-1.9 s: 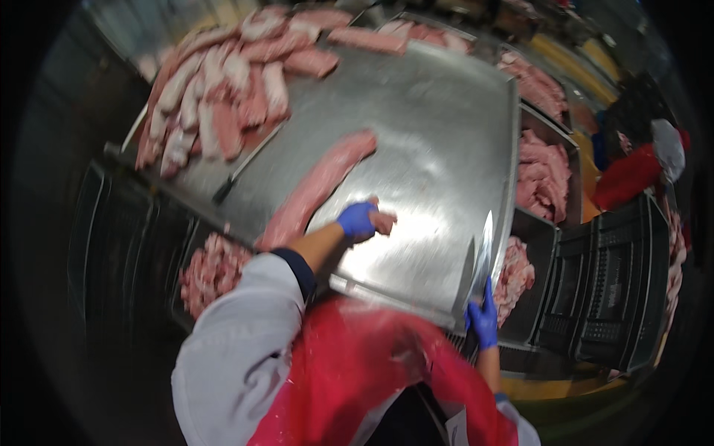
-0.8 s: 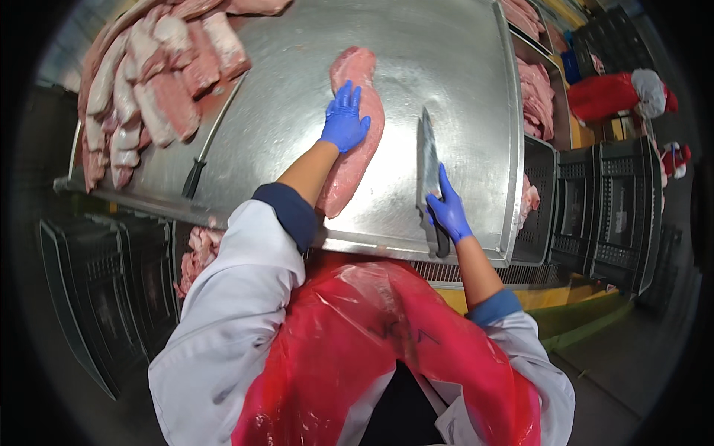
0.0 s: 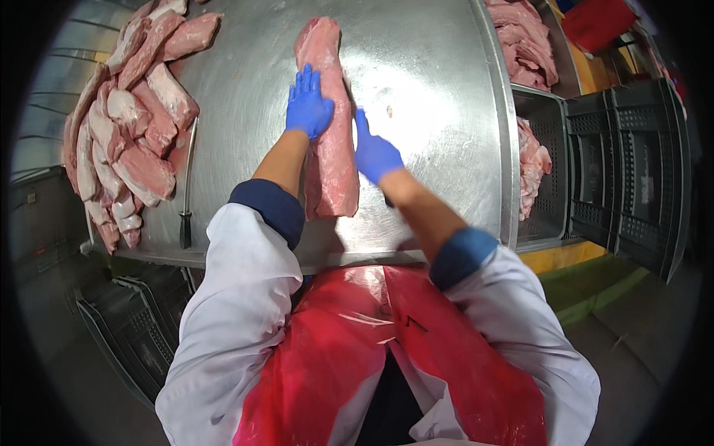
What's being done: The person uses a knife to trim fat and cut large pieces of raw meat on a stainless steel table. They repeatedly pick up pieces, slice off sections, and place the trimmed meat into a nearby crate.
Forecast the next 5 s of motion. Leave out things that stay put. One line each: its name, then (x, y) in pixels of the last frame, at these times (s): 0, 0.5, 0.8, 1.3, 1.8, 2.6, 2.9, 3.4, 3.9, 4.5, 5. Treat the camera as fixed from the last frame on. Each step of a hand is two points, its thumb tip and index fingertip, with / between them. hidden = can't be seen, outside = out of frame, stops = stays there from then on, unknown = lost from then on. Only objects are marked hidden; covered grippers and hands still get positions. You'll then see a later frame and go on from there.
large black-handled knife: (363, 139) (342, 125) (361, 207) (455, 208) (419, 170) (323, 156) (458, 182) (471, 184) (459, 179) (461, 179) (361, 126)
long pork loin: (329, 120) (310, 151) (295, 156) (291, 146) (289, 156) (283, 145) (294, 152) (308, 171) (315, 180) (305, 169) (297, 170)
small meat scrap: hidden hidden (329, 142) (329, 111) (296, 110) hidden hidden hidden hidden hidden hidden
left hand: (328, 99)/(314, 70) (299, 138)/(286, 108) (278, 140)/(265, 118) (322, 108)/(324, 109) (279, 85)/(284, 92) (532, 90)/(541, 72) (336, 102)/(303, 78) (287, 146)/(276, 138) (298, 171)/(277, 148) (355, 140)/(349, 130) (338, 129)/(334, 130)
right hand: (365, 145)/(365, 111) (341, 131)/(348, 99) (384, 237)/(374, 203) (453, 237)/(471, 202) (419, 189)/(427, 152) (350, 200)/(345, 162) (451, 196)/(469, 162) (467, 206)/(482, 171) (455, 198)/(470, 163) (458, 199)/(470, 165) (365, 140)/(360, 104)

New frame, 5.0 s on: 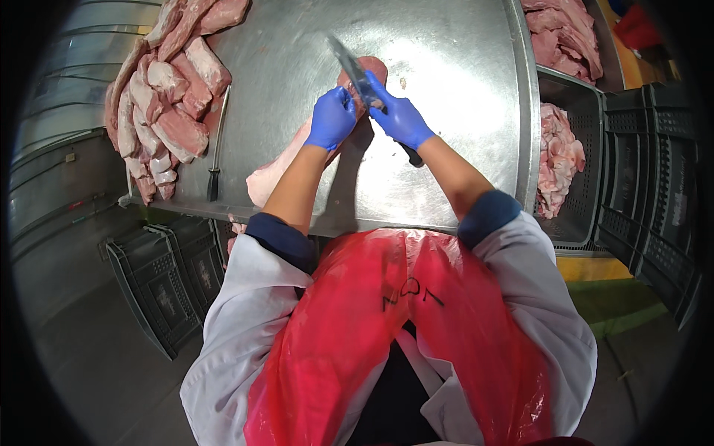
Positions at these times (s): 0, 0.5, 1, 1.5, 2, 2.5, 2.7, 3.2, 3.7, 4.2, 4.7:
large black-handled knife: (371, 97) (359, 127) (395, 100) (368, 146) (344, 133) (349, 168) (327, 154) (310, 189) (291, 199) (273, 186) (247, 216)
long pork loin: (310, 136) (326, 139) (317, 141) (324, 139) (319, 137) (318, 143) (312, 138) (303, 144) (288, 147) (283, 162) (285, 148)
long strip of fat: hidden hidden hidden hidden hidden (312, 121) (305, 128) (289, 140) (280, 163) (274, 173) (471, 153)
left hand: (351, 100)/(349, 100) (340, 85)/(339, 89) (334, 139)/(319, 123) (334, 127)/(328, 126) (329, 108)/(322, 108) (355, 117)/(350, 115) (352, 102)/(348, 104) (334, 105)/(328, 108) (333, 153)/(328, 142) (345, 247)/(338, 216) (610, 341)/(613, 320)
right hand: (376, 111)/(371, 75) (367, 133)/(353, 105) (389, 110)/(390, 71) (370, 156)/(363, 119) (335, 132)/(333, 102) (354, 189)/(353, 170) (314, 156)/(318, 131) (314, 204)/(312, 171) (296, 212)/(292, 181) (268, 193)/(265, 180) (255, 230)/(244, 197)

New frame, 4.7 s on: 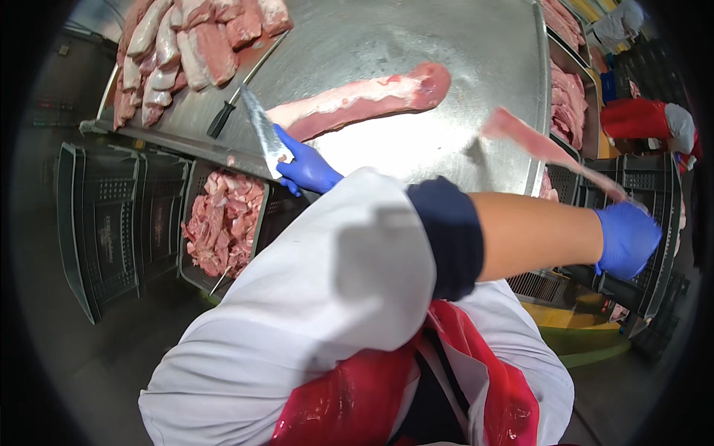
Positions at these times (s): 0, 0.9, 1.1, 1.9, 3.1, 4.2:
large black-handled knife: (273, 151) (416, 145) (410, 143) (424, 100) (373, 121) (369, 129)
long pork loin: (357, 100) (368, 102) (369, 101) (373, 101) (358, 97) (349, 98)
long strip of fat: hidden hidden hidden hidden (382, 71) (367, 75)
left hand: (632, 262)/(629, 253) (370, 88)/(371, 82) (369, 85)/(369, 79) (404, 87)/(396, 87) (395, 54)/(390, 58) (382, 58)/(389, 54)
right hand: (279, 169)/(277, 131) (412, 157)/(431, 133) (405, 157)/(422, 135) (419, 104)/(438, 83) (369, 126)/(387, 99) (367, 130)/(375, 100)

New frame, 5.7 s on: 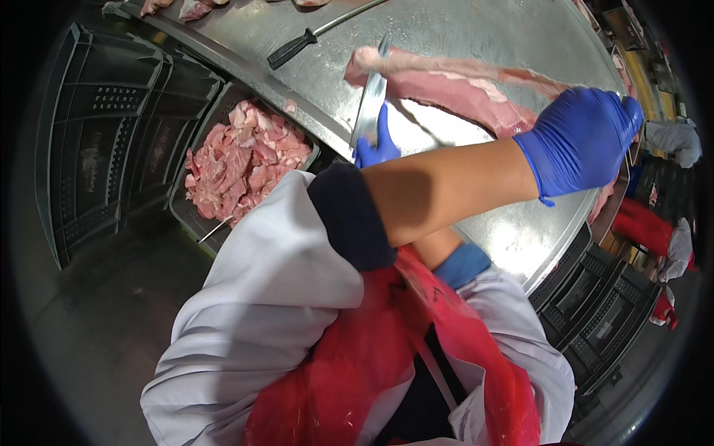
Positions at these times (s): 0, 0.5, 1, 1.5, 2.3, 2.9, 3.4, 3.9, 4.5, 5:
large black-handled knife: (368, 117) (348, 87) (509, 124) (501, 137) (510, 141) (465, 142) (442, 156) (420, 126) (380, 122) (339, 143)
long pork loin: (446, 91) (466, 106) (462, 94) (453, 118) (440, 117) (441, 116) (442, 117) (447, 115) (446, 120) (437, 116)
long strip of fat: (474, 69) (584, 131) hidden hidden hidden hidden hidden hidden hidden hidden
long strip of fatty meat: hidden hidden hidden hidden hidden (465, 103) (471, 93) (465, 94) (431, 82) (370, 107)
left hand: (614, 147)/(614, 119) (642, 273)/(651, 254) (448, 99)/(438, 70) (419, 126)/(418, 95) (474, 102)/(458, 96) (488, 96)/(480, 97) (501, 76)/(494, 79) (515, 63)/(513, 65) outside outside
right hand: (362, 140)/(383, 108) (354, 112)/(361, 64) (505, 131)/(521, 115) (500, 147)/(511, 120) (501, 150)/(523, 133) (466, 139)/(477, 112) (439, 169)/(454, 138) (419, 127)/(437, 102) (376, 122)/(394, 90) (339, 136)/(358, 99)

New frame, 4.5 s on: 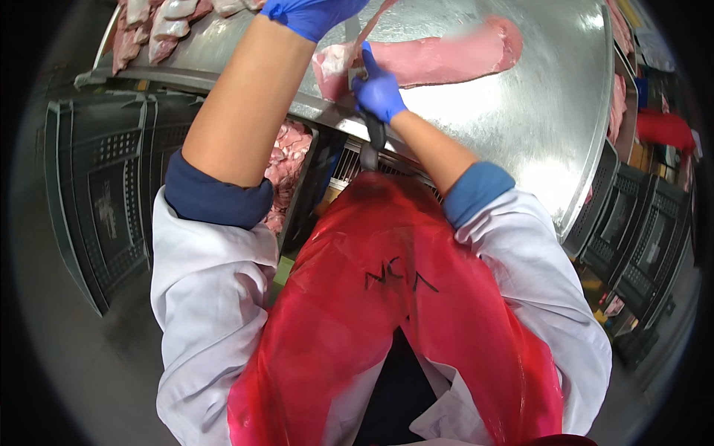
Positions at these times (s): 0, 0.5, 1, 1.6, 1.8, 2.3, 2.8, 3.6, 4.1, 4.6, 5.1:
large black-handled knife: (361, 89) (330, 122) (290, 109) (425, 90) (443, 136) (534, 180) (554, 207) (521, 131) (530, 137) (539, 173) (572, 122)
long pork loin: (418, 61) (410, 61) (410, 61) (410, 54) (466, 47) (466, 47) (467, 42) hidden hidden hidden hidden
cut half of pork loin: hidden hidden hidden hidden (334, 29) outside (624, 104) hidden hidden hidden hidden
long pork loin: outside outside outside outside outside outside outside outside outside (456, 1) (519, 75)
long strip of fatty meat: (373, 25) (314, 67) hidden hidden hidden hidden hidden hidden hidden hidden hidden
right hand: (357, 90)/(364, 55) (328, 116)/(333, 76) (295, 121)/(288, 82) (435, 104)/(430, 62) (456, 152)/(454, 115) (527, 195)/(548, 171) (546, 216)/(565, 200) (518, 144)/(532, 124) (526, 146)/(539, 130) (540, 171)/(550, 171) (566, 122)/(574, 116)

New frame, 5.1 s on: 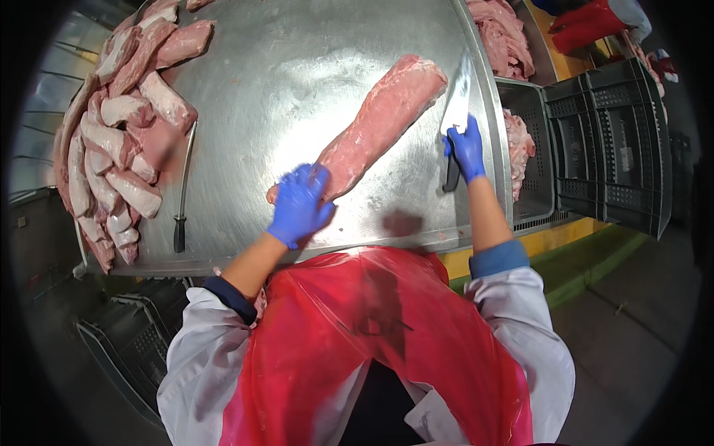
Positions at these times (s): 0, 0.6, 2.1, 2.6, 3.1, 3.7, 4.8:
large black-handled knife: (456, 120) (413, 118) (375, 93) (401, 185) (360, 186) (346, 239) (397, 121)
long pork loin: (366, 134) (369, 159) (359, 160) (363, 165) (363, 170) (357, 183) (352, 165)
thin strip of meat: hidden hidden (386, 69) (388, 72) (404, 87) (200, 267) hidden
left hand: (332, 205)/(327, 174) (296, 154)/(286, 147) (385, 75)/(378, 79) (396, 54)/(392, 52) (404, 25)/(402, 31) (71, 290)/(73, 266) (286, 186)/(282, 158)
right hand: (447, 127)/(456, 111) (413, 134)/(416, 104) (381, 109)/(368, 94) (410, 187)/(387, 156) (381, 204)/(355, 171) (351, 253)/(334, 220) (398, 125)/(399, 92)

